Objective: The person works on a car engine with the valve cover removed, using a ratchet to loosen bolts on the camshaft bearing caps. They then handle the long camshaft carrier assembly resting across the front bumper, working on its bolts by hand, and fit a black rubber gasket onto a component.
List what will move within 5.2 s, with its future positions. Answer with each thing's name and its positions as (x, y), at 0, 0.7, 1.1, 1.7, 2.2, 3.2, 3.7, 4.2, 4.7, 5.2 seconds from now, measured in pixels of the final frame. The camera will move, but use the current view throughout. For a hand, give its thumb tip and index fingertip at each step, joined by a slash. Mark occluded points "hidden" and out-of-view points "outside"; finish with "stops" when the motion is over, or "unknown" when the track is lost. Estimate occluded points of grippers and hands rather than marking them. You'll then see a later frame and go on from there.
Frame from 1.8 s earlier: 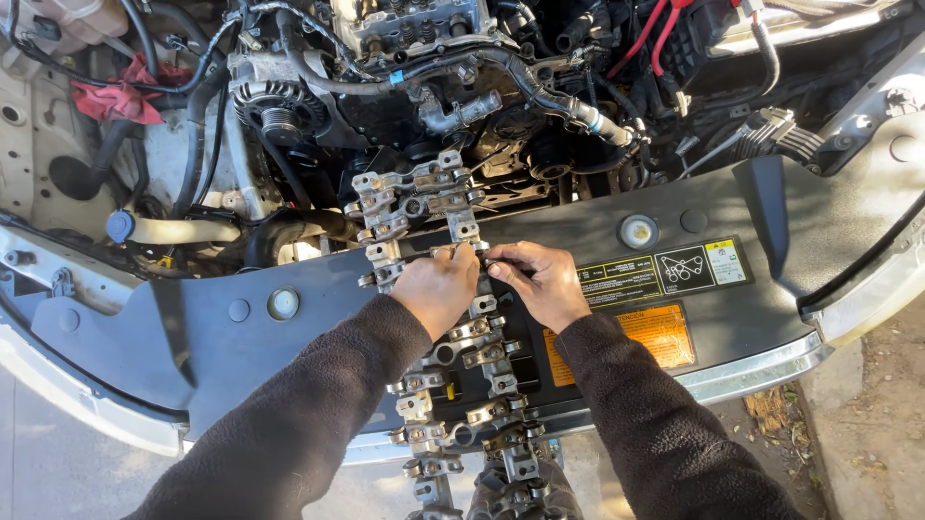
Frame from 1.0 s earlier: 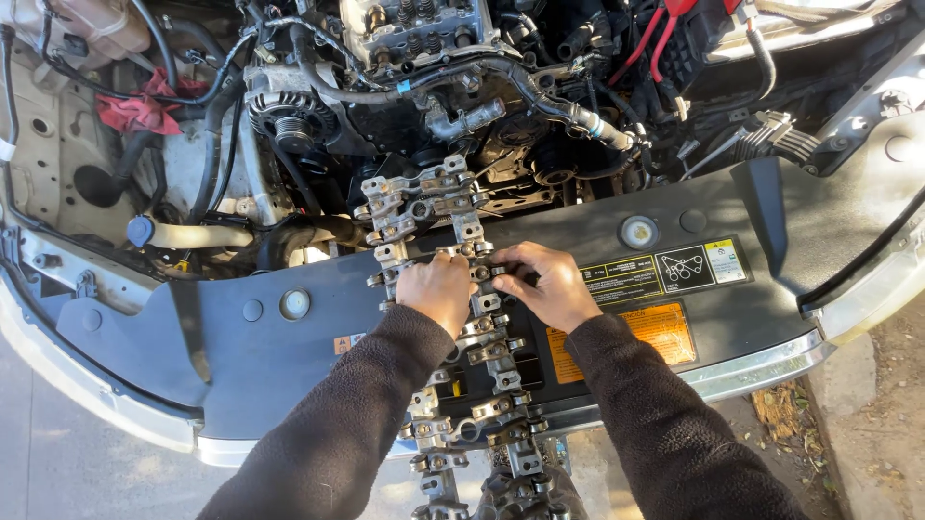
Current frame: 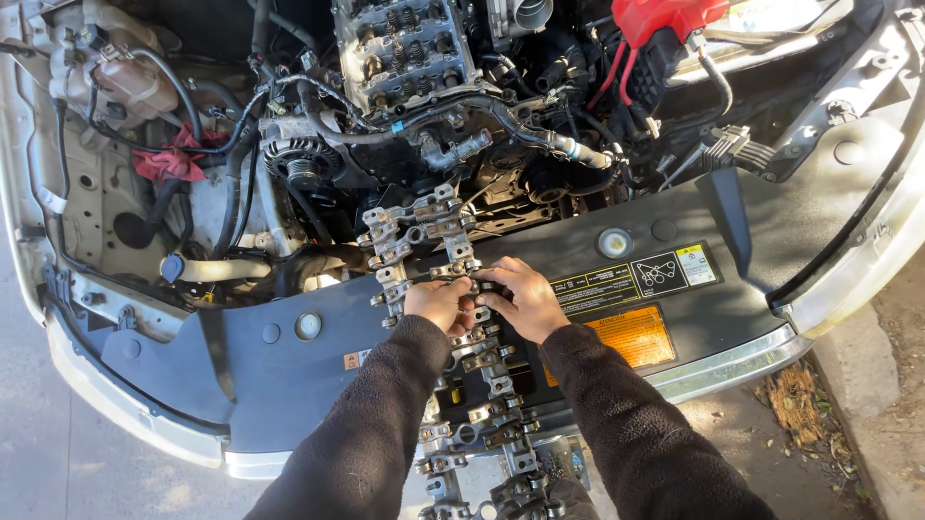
left hand: (464, 287)/(463, 298) (456, 286)/(458, 298) (466, 285)/(467, 294) (474, 282)/(478, 296) (464, 282)/(471, 293) (481, 289)/(471, 297) (488, 276)/(468, 289) (490, 274)/(469, 279) (482, 289)/(464, 285) (472, 290)/(455, 276)

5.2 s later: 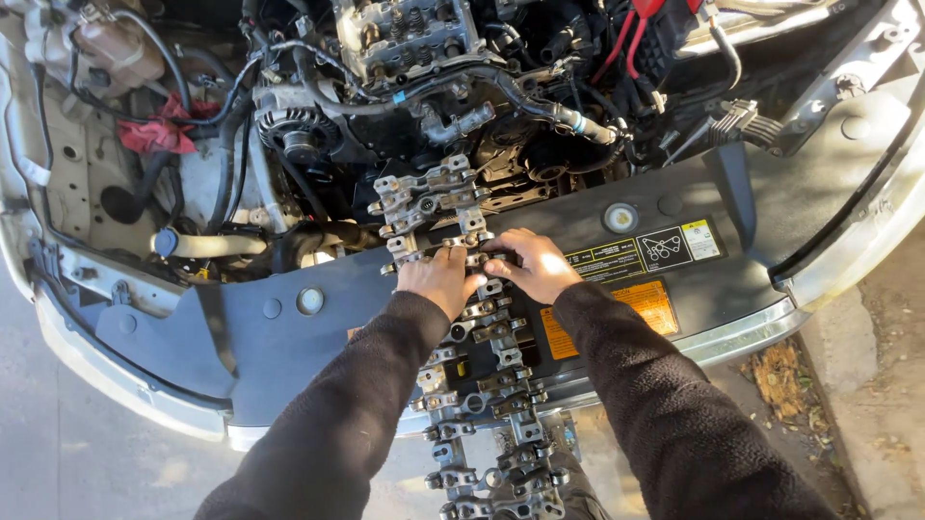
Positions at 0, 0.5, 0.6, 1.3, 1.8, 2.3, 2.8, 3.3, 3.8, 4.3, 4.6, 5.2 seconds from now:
dark metal rocker arm: (491, 259) (490, 252) (490, 251) (487, 237) (471, 247) (484, 292) (493, 434) outside outside outside outside outside
left hand: (476, 273)/(458, 258) (465, 266)/(463, 260) (467, 266)/(462, 261) (485, 268)/(472, 262) (474, 265)/(465, 241) (467, 322)/(464, 270) (454, 494)/(469, 446) outside outside outside outside outside
right hand: (484, 267)/(487, 249) (484, 264)/(496, 255) (482, 259)/(501, 261) (481, 259)/(502, 264) (469, 238)/(491, 256) (506, 268)/(500, 328) (537, 433)/(481, 418) outside outside outside outside outside

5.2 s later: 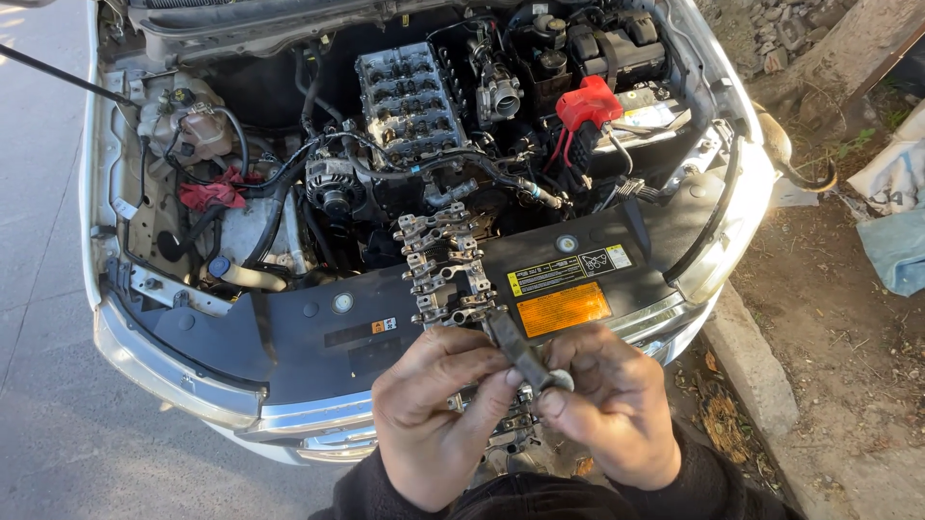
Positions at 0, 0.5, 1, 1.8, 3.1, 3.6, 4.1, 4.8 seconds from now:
dark metal rocker arm: (517, 351) (543, 336) (572, 337) (624, 452) (598, 469) (611, 467) (599, 468) (594, 482)
small metal lash adjuster: (559, 381) (547, 384) (533, 387) (529, 428) (519, 439) (522, 457) (516, 453) (513, 449)
left hand: (518, 382)/(511, 363) (546, 382)/(534, 352) (529, 398)/(525, 366) (523, 432)/(511, 427) (498, 456)/(503, 423) (508, 460)/(496, 447) (503, 453)/(495, 441) (493, 458)/(485, 433)
right hand: (545, 402)/(552, 379) (578, 377)/(563, 344) (596, 377)/(565, 322) (532, 446)/(537, 430) (520, 455)/(532, 451) (535, 467)/(541, 442) (522, 457)/(525, 444) (527, 451)/(533, 432)

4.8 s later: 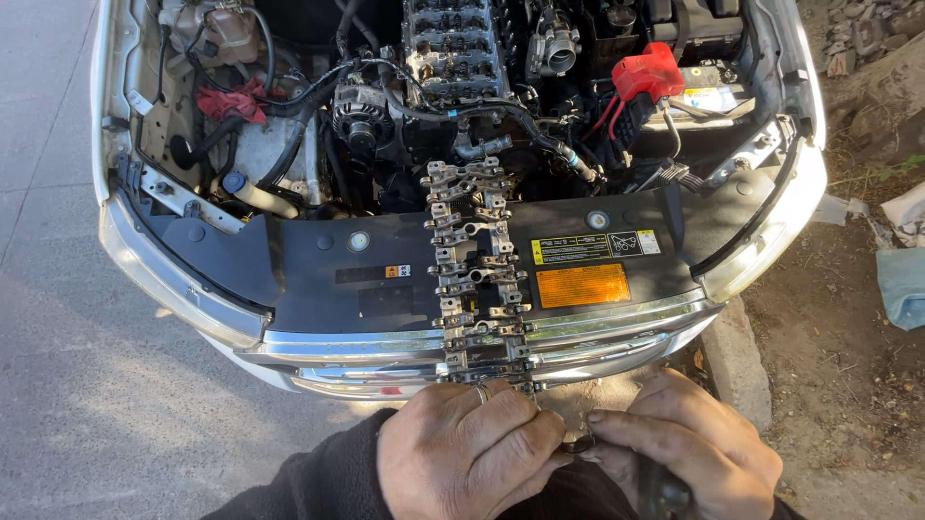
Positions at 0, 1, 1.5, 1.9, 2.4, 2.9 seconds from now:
dark metal rocker arm: (662, 488) (654, 505) (653, 504) (650, 502) (655, 472) (653, 459)
small metal lash adjuster: (578, 441) (576, 449) (576, 449) (572, 446) (569, 419) (569, 406)
left hand: (559, 447)/(557, 422) (564, 447)/(568, 438) (564, 446)/(564, 442) (562, 447)/(561, 436) (552, 431)/(555, 402) (559, 425)/(553, 399)
right hand: (587, 443)/(596, 424) (582, 460)/(583, 442) (583, 458)/(581, 441) (583, 454)/(582, 439) (574, 437)/(585, 418) (575, 418)/(587, 401)

